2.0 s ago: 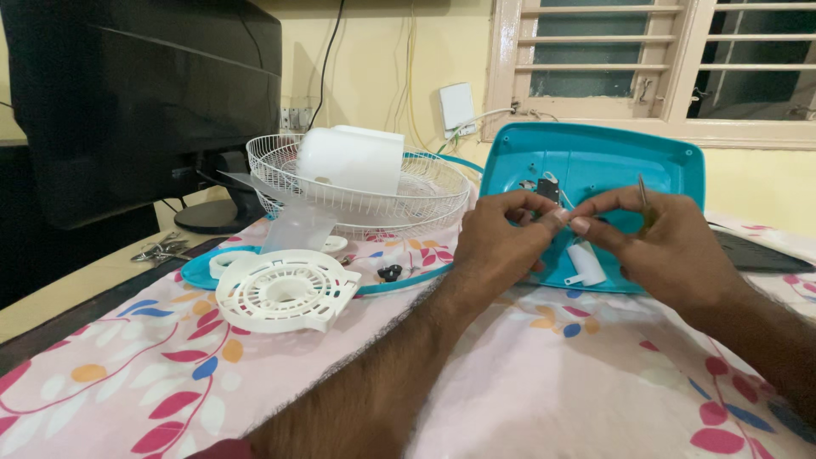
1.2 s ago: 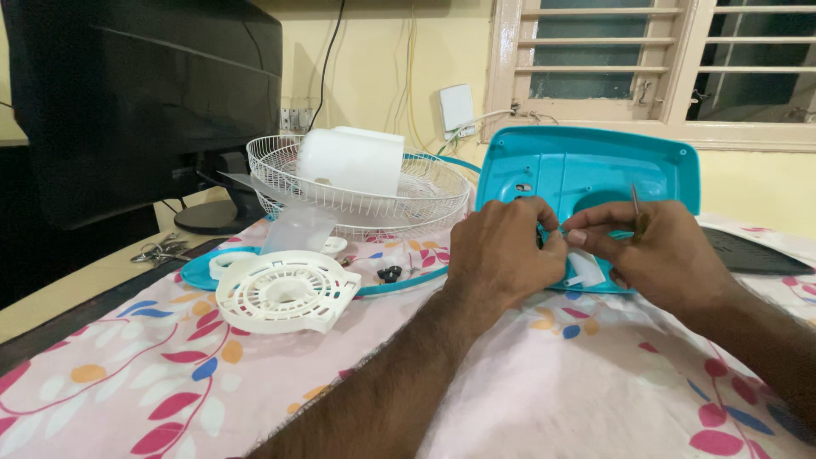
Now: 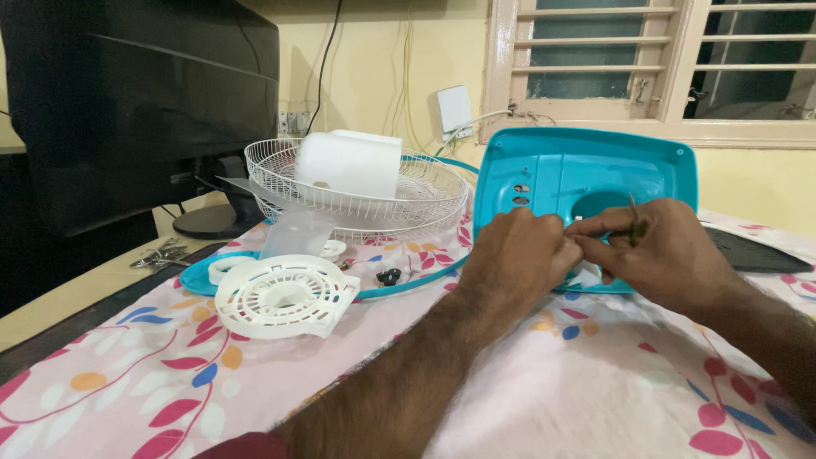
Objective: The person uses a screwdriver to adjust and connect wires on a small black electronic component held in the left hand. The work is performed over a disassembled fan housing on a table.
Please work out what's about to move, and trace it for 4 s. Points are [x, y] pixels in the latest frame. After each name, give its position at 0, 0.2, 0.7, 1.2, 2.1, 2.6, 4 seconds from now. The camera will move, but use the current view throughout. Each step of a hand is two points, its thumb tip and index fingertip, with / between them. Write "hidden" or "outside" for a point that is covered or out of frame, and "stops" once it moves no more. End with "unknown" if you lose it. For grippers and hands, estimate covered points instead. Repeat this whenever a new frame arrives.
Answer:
small screwdriver: [636, 223] [637, 226] [640, 230] [652, 219] [639, 224] [637, 219] [641, 230]
left hand: [572, 246]/[546, 254] [577, 244]/[548, 254] [588, 247]/[551, 257] [567, 221]/[565, 241] [563, 233]/[552, 256] [557, 234]/[558, 227] [576, 228]/[568, 241]
right hand: [570, 246]/[576, 239] [578, 242]/[574, 235] [586, 244]/[581, 231] [579, 232]/[579, 233] [572, 246]/[579, 239] [576, 234]/[580, 242] [576, 228]/[579, 235]

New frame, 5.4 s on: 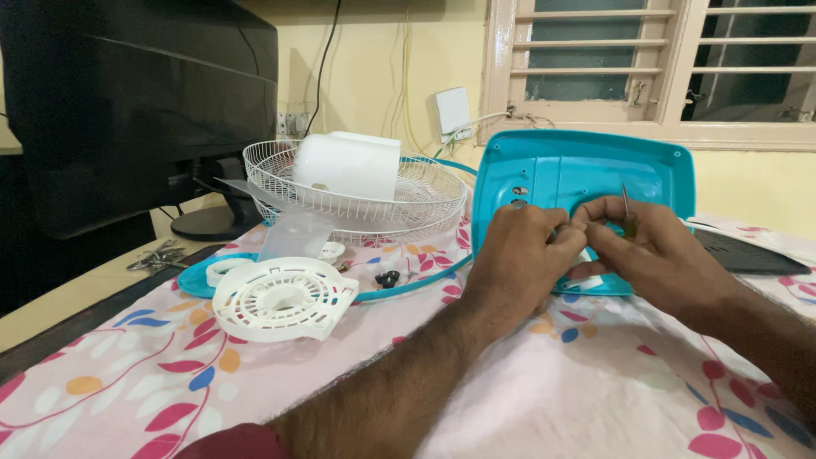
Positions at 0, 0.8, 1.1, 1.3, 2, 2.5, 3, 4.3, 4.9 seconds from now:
small screwdriver: [629, 218] [616, 228] [614, 232] [612, 237] [621, 224] [632, 224] hidden [620, 227] [624, 224]
left hand: [573, 228]/[558, 255] [576, 225]/[564, 260] [578, 225]/[567, 262] [577, 225]/[566, 262] [554, 218]/[553, 234] [573, 234]/[559, 239] [575, 244]/[564, 259] [571, 234]/[558, 236] [572, 248]/[561, 254]
right hand: [582, 226]/[570, 241] [578, 233]/[566, 243] [569, 233]/[562, 242] [567, 238]/[566, 250] [577, 228]/[569, 234] [577, 223]/[578, 231] [573, 237]/[573, 243] [572, 230]/[570, 242] [570, 244]/[571, 249]

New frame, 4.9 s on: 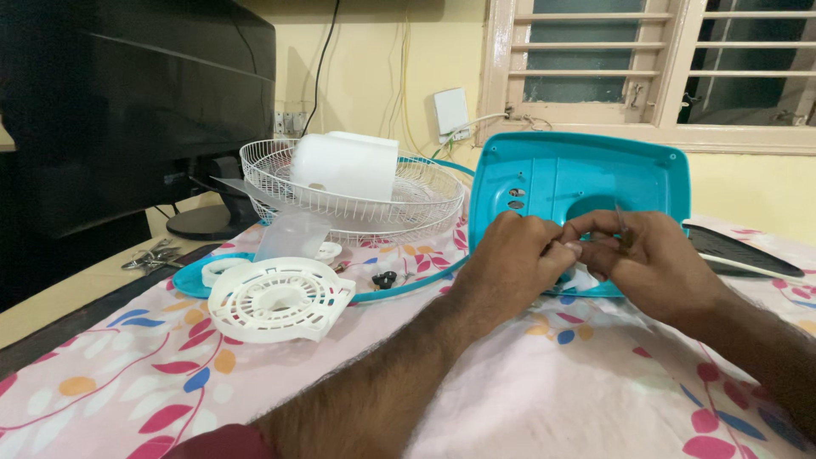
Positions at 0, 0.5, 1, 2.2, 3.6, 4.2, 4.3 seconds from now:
small screwdriver: [624, 227] [635, 240] [634, 248] [643, 230] [657, 228] [654, 225] [657, 220]
left hand: [572, 250]/[561, 256] [584, 266]/[563, 271] [568, 287]/[564, 287] [557, 251]/[556, 243] [585, 256]/[559, 277] [564, 254]/[546, 265] [553, 246]/[545, 253]
right hand: [570, 247]/[571, 251] [579, 260]/[569, 251] [585, 269]/[580, 259] [570, 248]/[573, 253] [585, 251]/[586, 263] [588, 249]/[590, 253] [591, 240]/[587, 242]

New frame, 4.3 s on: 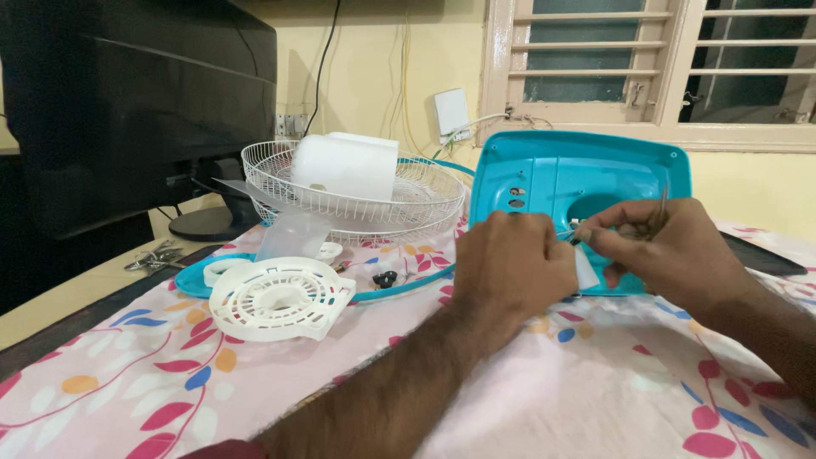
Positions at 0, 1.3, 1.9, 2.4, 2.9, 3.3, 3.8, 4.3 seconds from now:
black switch with wires: hidden [570, 288] [568, 291] [568, 286] [565, 285] [568, 288] [552, 274] [565, 285]
left hand: [554, 244]/[546, 250] [569, 250]/[545, 254] [565, 250]/[554, 238] [567, 248]/[562, 248] [574, 252]/[567, 251] [579, 248]/[567, 256] [530, 237]/[523, 237] [553, 251]/[547, 235]
right hand: [593, 237]/[588, 239] [588, 246]/[590, 244] [582, 233]/[584, 244] [580, 246]/[583, 251] [578, 245]/[581, 251] [593, 247]/[580, 246] [576, 238]/[581, 245] [573, 240]/[576, 240]

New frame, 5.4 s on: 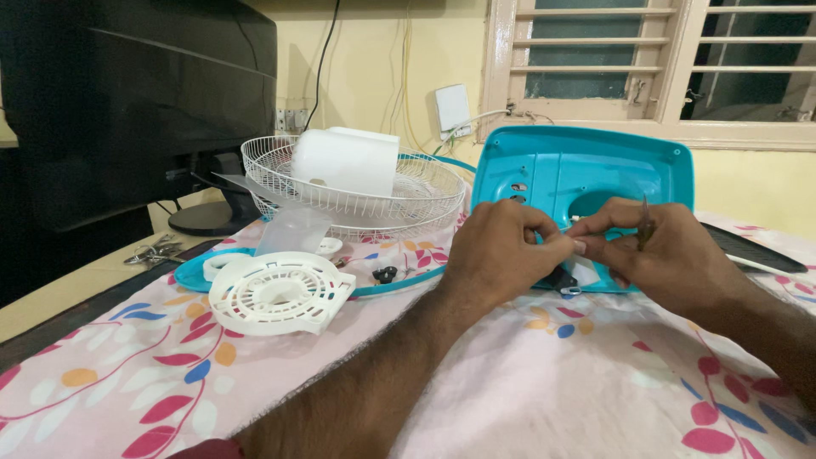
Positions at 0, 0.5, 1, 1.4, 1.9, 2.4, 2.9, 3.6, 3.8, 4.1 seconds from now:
small screwdriver: [645, 226] [643, 224] [653, 225] [652, 221] [652, 226] [654, 222] [653, 222] [664, 221] stops
left hand: [570, 245]/[556, 244] [561, 240]/[556, 239] [556, 235]/[545, 247] [555, 247]/[554, 237] [565, 241]/[552, 245] [555, 222]/[544, 231] [565, 230]/[562, 231] [553, 233]/[544, 243] [558, 238]/[550, 240] [528, 243]/[505, 260]

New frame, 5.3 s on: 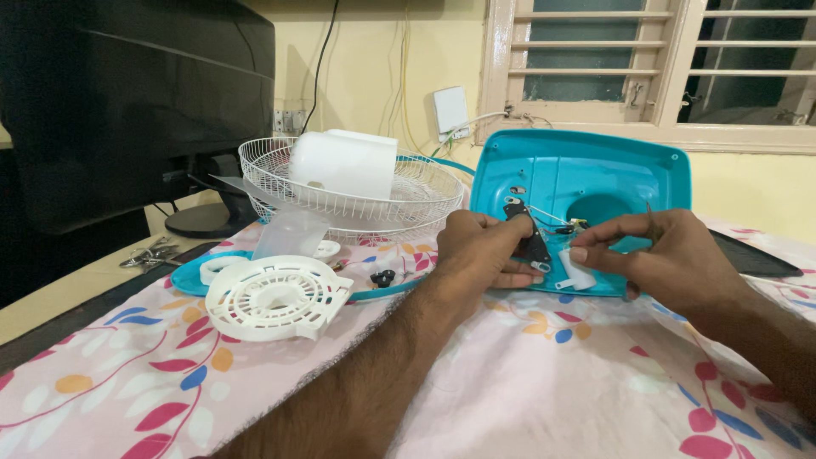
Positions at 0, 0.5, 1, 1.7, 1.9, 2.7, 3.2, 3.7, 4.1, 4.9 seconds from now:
small screwdriver: [653, 228] [641, 231] stops
black switch with wires: [529, 238] [536, 237] [537, 237] [538, 237] [537, 238] [541, 239] [525, 250] [546, 291] [544, 286] [544, 277]
left hand: [530, 226]/[523, 245] [537, 227]/[527, 243] [538, 231]/[526, 244] [536, 231]/[529, 246] [537, 231]/[529, 248] [543, 235]/[533, 246] [527, 246]/[502, 257] [563, 248]/[553, 242] [559, 243]/[552, 243] [552, 220]/[535, 222]

